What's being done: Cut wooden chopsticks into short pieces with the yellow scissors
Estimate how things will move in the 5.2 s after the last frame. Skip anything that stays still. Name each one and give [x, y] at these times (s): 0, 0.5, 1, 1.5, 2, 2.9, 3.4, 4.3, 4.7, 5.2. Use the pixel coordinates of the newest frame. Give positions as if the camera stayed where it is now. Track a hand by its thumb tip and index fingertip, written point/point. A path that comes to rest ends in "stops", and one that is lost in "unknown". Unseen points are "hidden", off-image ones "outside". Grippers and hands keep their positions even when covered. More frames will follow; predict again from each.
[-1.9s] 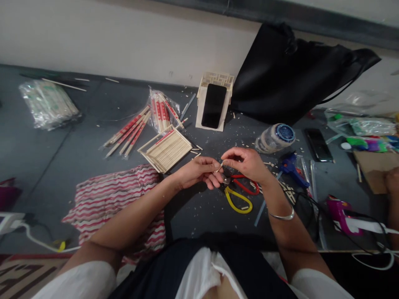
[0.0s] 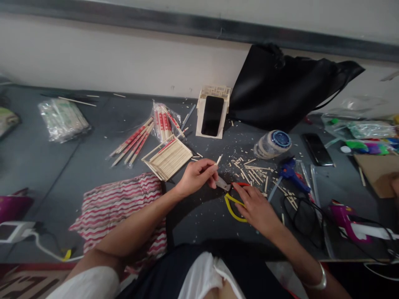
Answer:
yellow and red handled scissors: [234, 196] [255, 190] [240, 193] stops
short wooden chopstick piece: [218, 161] [218, 161] [221, 165] [221, 168] [222, 169] stops
left hand: [222, 167]/[216, 174] [219, 167]/[216, 173] [218, 171]/[218, 176] [218, 174]/[219, 177] [217, 174]/[217, 179] [219, 176]/[217, 181] [224, 174]/[219, 171] [221, 175]/[218, 183] [220, 175]/[221, 180] [219, 177]/[221, 178]
right hand: [238, 201]/[229, 185] [243, 197]/[241, 180] [228, 193]/[227, 185] [225, 194]/[226, 186] [226, 195]/[228, 187] [228, 194]/[227, 191] [227, 190]/[226, 189] [227, 194]/[224, 193] stops

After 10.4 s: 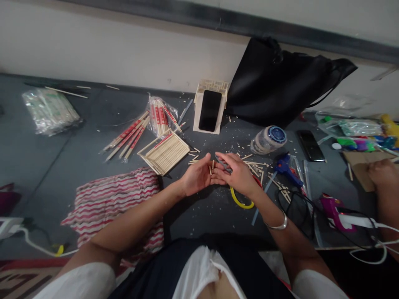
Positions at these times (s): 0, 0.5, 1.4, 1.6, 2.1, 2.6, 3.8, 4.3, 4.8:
left hand: [211, 151]/[222, 168] [209, 152]/[222, 167] [219, 159]/[223, 170] [223, 167]/[221, 171] [218, 164]/[218, 167] [219, 165]/[218, 170] [219, 165]/[221, 171] [220, 167]/[221, 173] [221, 167]/[219, 173]
right hand: [214, 168]/[211, 155] [212, 173]/[207, 162] [218, 164]/[217, 166] [219, 162]/[216, 165] [216, 165]/[213, 157] [216, 168]/[211, 160] stops

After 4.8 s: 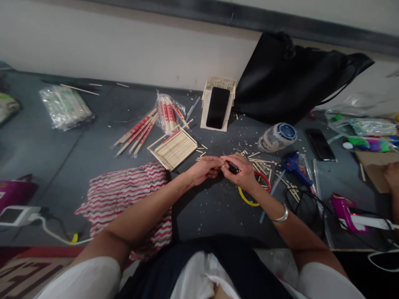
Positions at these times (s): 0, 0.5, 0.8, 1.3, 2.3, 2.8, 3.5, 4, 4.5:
short wooden chopstick piece: [224, 163] [223, 163] [224, 163] [222, 164] [223, 162] [229, 171] [222, 159] [219, 157] [218, 154]
short wooden chopstick piece: hidden hidden hidden hidden hidden hidden [220, 147] [224, 159] [220, 155]
left hand: [230, 163]/[227, 169] [229, 161]/[226, 170] [229, 162]/[227, 171] [230, 165]/[227, 170] [228, 162]/[226, 170] [236, 171]/[232, 178] [227, 159]/[227, 164] [226, 156]/[223, 162] [224, 154]/[223, 158]
right hand: [223, 166]/[218, 160] [223, 167]/[217, 160] [222, 167]/[218, 159] [221, 167]/[216, 161] [223, 167]/[217, 160] [228, 154]/[225, 150] [222, 150]/[220, 152] [227, 162]/[226, 165] [287, 170]/[286, 161]

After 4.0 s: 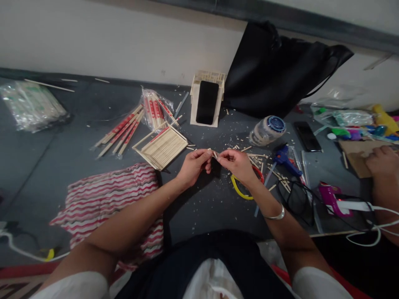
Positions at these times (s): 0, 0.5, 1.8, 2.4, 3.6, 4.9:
blue hot glue gun: [286, 160] [282, 155] [260, 156] [241, 162] [238, 165] [235, 165]
left hand: [217, 151]/[215, 157] [215, 149]/[214, 153] [217, 151]/[216, 155] [207, 142]/[216, 157] [208, 158]/[216, 153] [212, 161]/[219, 157]
right hand: [218, 158]/[218, 160] [278, 162]/[276, 153] [257, 161]/[250, 160] [239, 167]/[233, 163] [235, 171]/[230, 160] [234, 171]/[228, 160]

